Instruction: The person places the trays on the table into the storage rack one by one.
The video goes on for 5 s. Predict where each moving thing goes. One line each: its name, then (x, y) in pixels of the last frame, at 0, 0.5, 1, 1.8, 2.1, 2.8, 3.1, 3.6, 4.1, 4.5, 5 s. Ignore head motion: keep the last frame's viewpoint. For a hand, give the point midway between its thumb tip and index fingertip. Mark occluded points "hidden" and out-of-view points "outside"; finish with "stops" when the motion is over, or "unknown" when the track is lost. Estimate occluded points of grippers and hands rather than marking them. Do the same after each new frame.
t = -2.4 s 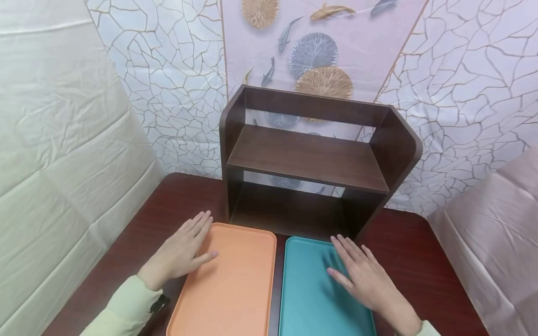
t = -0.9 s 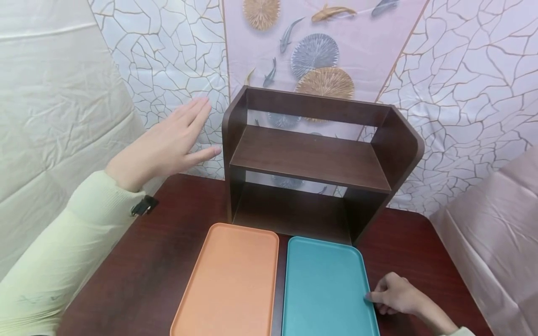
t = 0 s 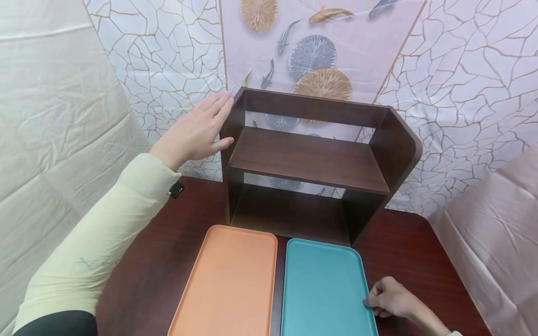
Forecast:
teal tray: (327, 296) (328, 295) (328, 295) (326, 291) (326, 284) (326, 267) (325, 256) (322, 234) (310, 193) (297, 175) (285, 160)
right hand: (372, 301) (376, 298) (375, 298) (373, 293) (374, 286) (373, 265) (374, 257) (375, 229) (356, 188) (342, 169) (329, 161)

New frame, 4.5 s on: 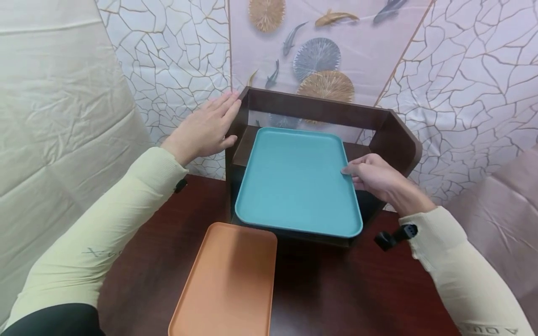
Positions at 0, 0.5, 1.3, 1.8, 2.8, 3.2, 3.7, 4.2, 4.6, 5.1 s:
teal tray: (299, 174) (288, 159) (279, 156) stops
right hand: (344, 169) (331, 161) (321, 157) (322, 160) (339, 191) (330, 232) (311, 262) (294, 275) (284, 280) (276, 284)

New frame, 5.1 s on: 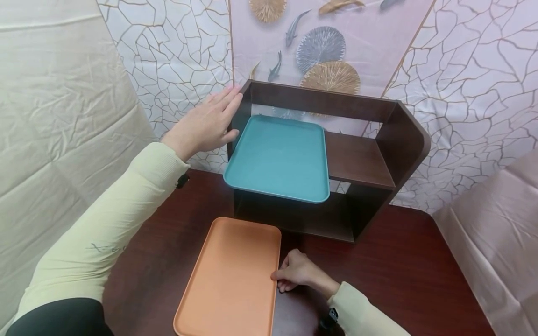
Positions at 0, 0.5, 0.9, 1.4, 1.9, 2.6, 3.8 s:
orange tray: (235, 273) (239, 274) (244, 275) (265, 266) (273, 246) (273, 218) (271, 213)
right hand: (280, 279) (282, 277) (288, 276) (304, 265) (312, 244) (310, 215) (306, 207)

